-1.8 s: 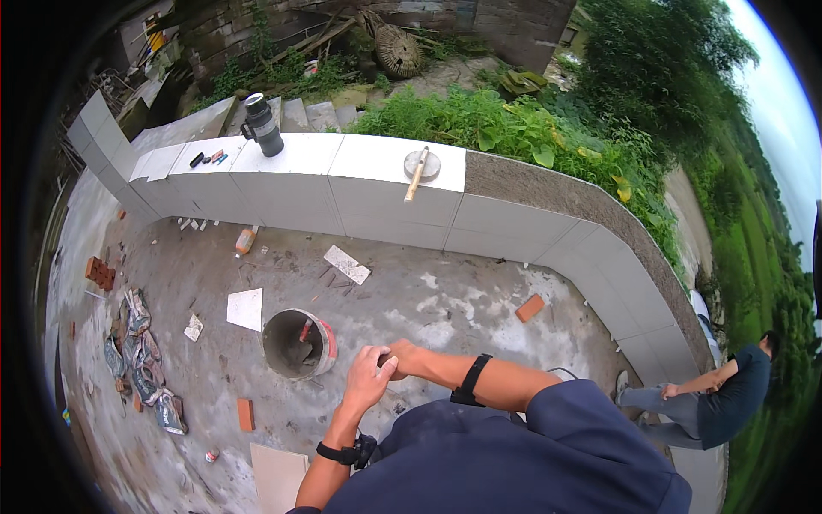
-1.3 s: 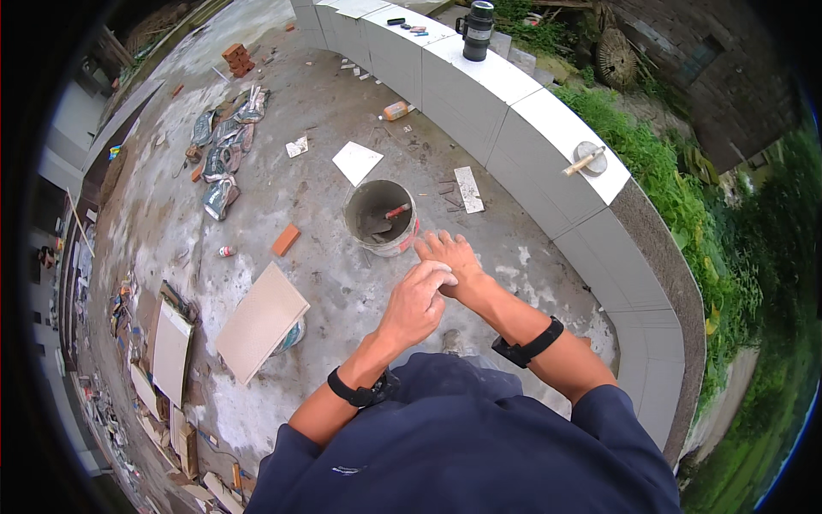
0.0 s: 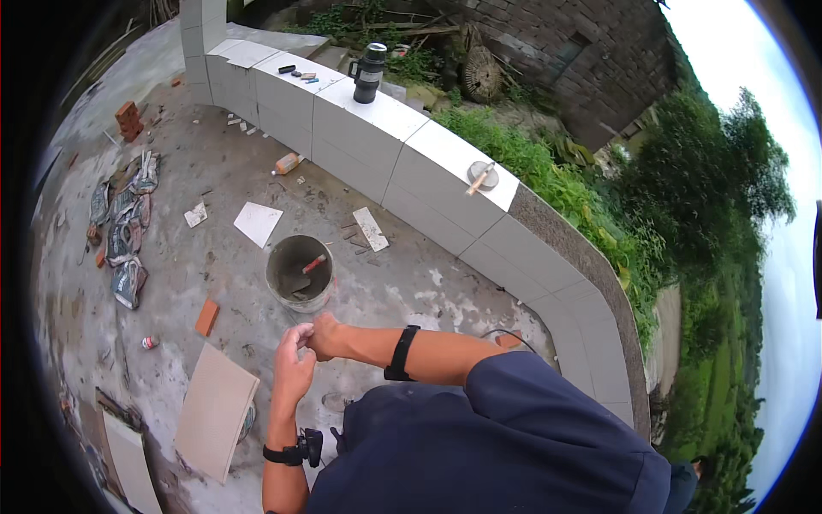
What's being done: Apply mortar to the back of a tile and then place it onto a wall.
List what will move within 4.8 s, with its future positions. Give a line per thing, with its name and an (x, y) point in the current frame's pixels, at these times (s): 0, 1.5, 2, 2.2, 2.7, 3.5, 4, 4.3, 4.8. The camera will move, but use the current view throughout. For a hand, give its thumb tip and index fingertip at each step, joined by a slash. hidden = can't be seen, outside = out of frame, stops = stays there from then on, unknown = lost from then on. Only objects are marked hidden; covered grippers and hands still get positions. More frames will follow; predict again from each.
left hand: (311, 353)/(312, 331) (287, 390)/(281, 382) (288, 388)/(282, 380) (289, 394)/(282, 385) (291, 384)/(285, 375) (281, 393)/(277, 382) (274, 399)/(273, 387) (236, 384)/(238, 369) (351, 392)/(359, 376)
right hand: (326, 350)/(322, 341) (250, 401)/(255, 392) (251, 415)/(254, 403) (252, 413)/(257, 401) (252, 419)/(255, 407) (252, 424)/(253, 410) (249, 433)/(248, 418) (291, 434)/(289, 425) (305, 377)/(302, 374)

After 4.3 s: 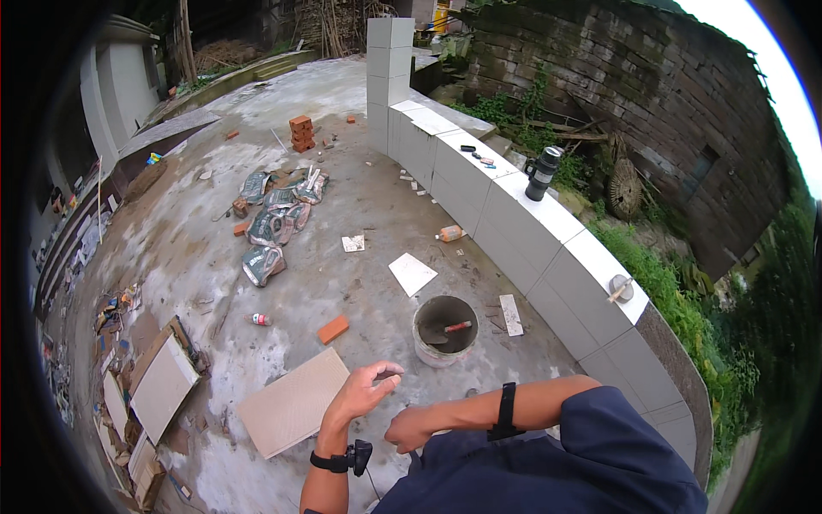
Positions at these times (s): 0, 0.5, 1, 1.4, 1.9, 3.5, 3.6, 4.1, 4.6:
left hand: (399, 381)/(401, 373) (533, 395)/(532, 392) (520, 398)/(525, 389) (534, 398)/(534, 393) (530, 394)/(524, 387) (410, 388)/(414, 397) (414, 387)/(418, 395) (438, 357)/(431, 365) (444, 349)/(434, 353)
right hand: (404, 447)/(405, 440) (427, 412)/(423, 410) (432, 395)/(428, 392) (431, 380)/(427, 377) (433, 354)/(427, 350) (470, 348)/(470, 347) (468, 344)/(467, 342) (458, 340)/(459, 338) (461, 339)/(462, 338)

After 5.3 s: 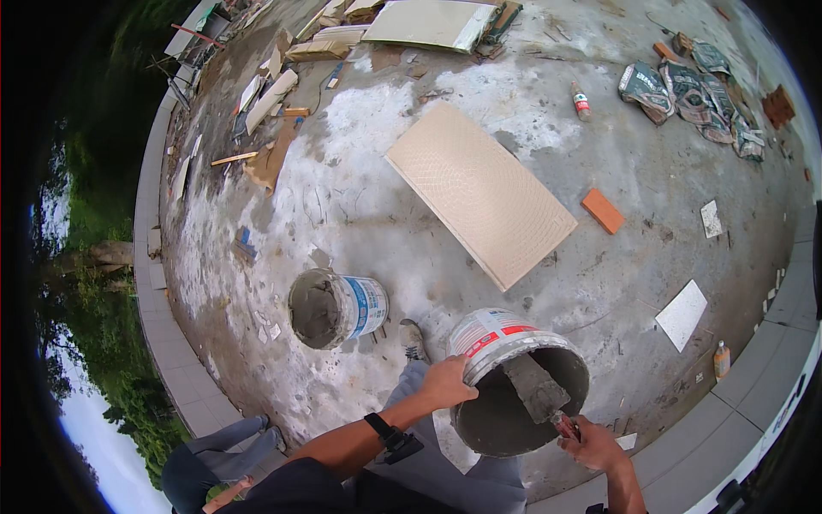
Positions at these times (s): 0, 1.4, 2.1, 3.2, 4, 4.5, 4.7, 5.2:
white and red mortar bucket: (516, 384) (346, 71) (371, 83) (358, 113) (360, 127) (363, 128) stops
red-handled trowel: (546, 401) (357, 95) (355, 128) (354, 162) (380, 146) (375, 123) (374, 115) (375, 110)
left hand: (474, 391)/(465, 365) (325, 83)/(336, 79) (363, 73)/(373, 72) (363, 97)/(376, 88) (361, 104)/(379, 95) (364, 103)/(381, 96) (364, 109)/(381, 101) (367, 101)/(384, 95)
right hand: (560, 445)/(574, 434) (344, 128)/(353, 136) (340, 152)/(337, 164) (353, 179)/(358, 183) (379, 143)/(378, 147) (372, 118)/(378, 117) (364, 138)/(373, 130) (374, 129)/(382, 123)

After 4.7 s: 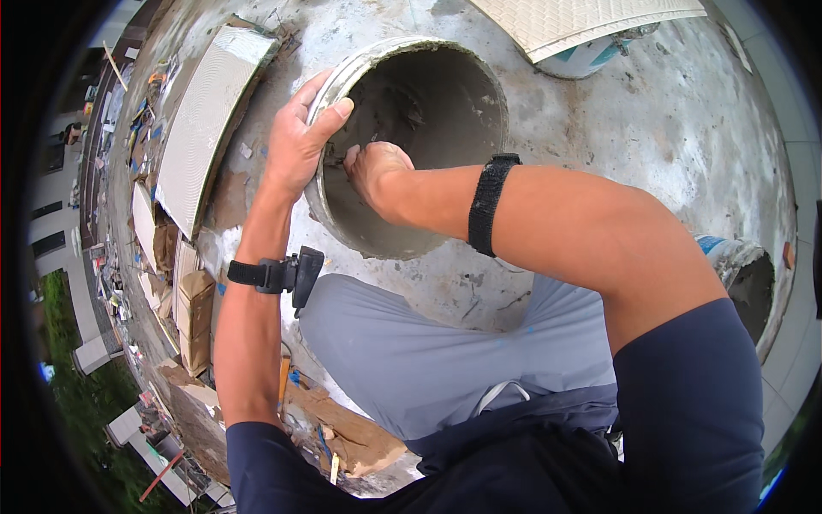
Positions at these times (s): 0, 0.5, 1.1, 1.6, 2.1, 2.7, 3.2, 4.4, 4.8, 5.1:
white and red mortar bucket: (406, 146) (402, 138) (407, 146) (398, 155) (406, 156) (391, 149) (381, 146) (402, 146) (399, 143) (386, 153)
red-handled trowel: (344, 158) (338, 140) (395, 95) (416, 103) (423, 137) (351, 120) (354, 161) (403, 131) (392, 100) (399, 137)
left hand: (343, 103)/(335, 74) (326, 86)/(324, 67) (351, 82)/(340, 62) (347, 94)/(337, 71) (332, 113)/(324, 88) (316, 108)/(314, 81) (308, 99)/(309, 77) (350, 90)/(346, 68) (350, 88)/(344, 66) (324, 100)/(325, 77)
right hand: (398, 193)/(380, 173) (390, 149)/(379, 132) (418, 112)/(415, 108) (426, 124)/(438, 138) (412, 162)/(415, 176) (355, 156)/(356, 150) (410, 181)/(400, 170) (435, 161)/(440, 159) (419, 133)/(422, 129) (426, 173)/(428, 178)

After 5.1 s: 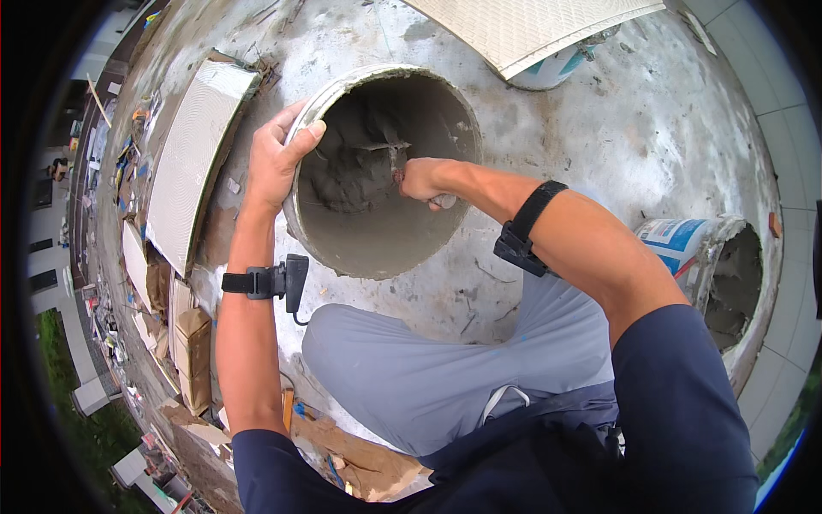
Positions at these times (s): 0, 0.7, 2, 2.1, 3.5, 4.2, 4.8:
white and red mortar bucket: (383, 171) (381, 161) (387, 163) (387, 163) (373, 163) (362, 173) (359, 182)
red-handled trowel: (392, 157) (362, 128) (387, 118) (389, 119) (395, 156) (418, 149) (375, 183)
left hand: (322, 121)/(319, 100) (316, 112)/(315, 92) (340, 104)/(333, 89) (340, 106)/(333, 90) (320, 130)/(317, 104) (314, 134)/(311, 108) (301, 147)/(301, 120)
right hand: (419, 190)/(422, 195) (382, 163)/(385, 171) (403, 140)/(410, 143) (404, 140)/(413, 148) (410, 187)/(421, 197) (443, 192)/(455, 191) (417, 197)/(408, 189)

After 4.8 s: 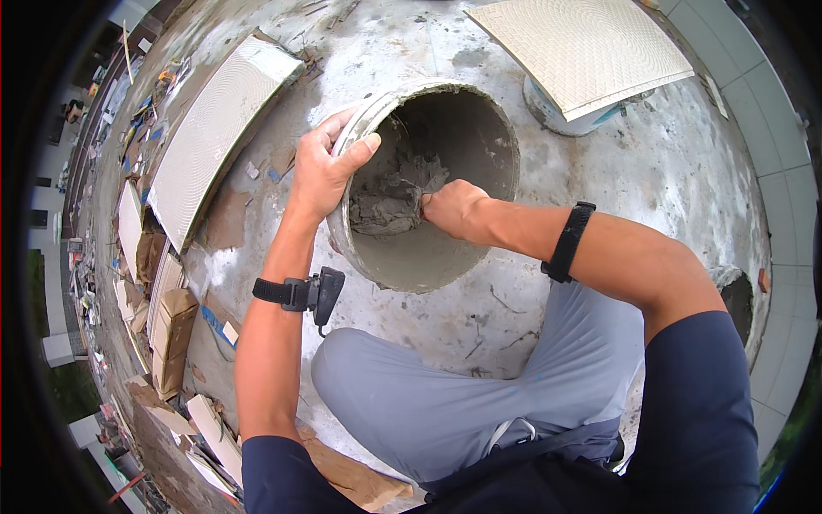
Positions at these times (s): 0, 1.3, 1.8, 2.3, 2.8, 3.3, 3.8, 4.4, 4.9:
white and red mortar bucket: (424, 186) (407, 179) (406, 154) (421, 144) (421, 144) (425, 160) (400, 151) (397, 161) (356, 145)
red-handled trowel: (414, 195) (362, 216) (486, 153) (632, 48) (482, 103) (438, 196) (495, 159) (605, 28) (443, 170)
left hand: (379, 136)/(373, 111) (332, 148)/(325, 124) (318, 115)/(317, 105) (345, 97)/(338, 88) (349, 95)/(338, 91) (389, 103)/(373, 95) (318, 111)/(316, 105) (312, 135)/(308, 126) (251, 138)/(271, 129)
right hand: (454, 217)/(444, 208) (390, 252)/(394, 244) (540, 214)/(538, 202) (652, 98)/(660, 84) (549, 154)/(555, 133) (485, 208)/(475, 198) (584, 215)/(586, 206) (633, 102)/(641, 91) (515, 198)/(508, 182)

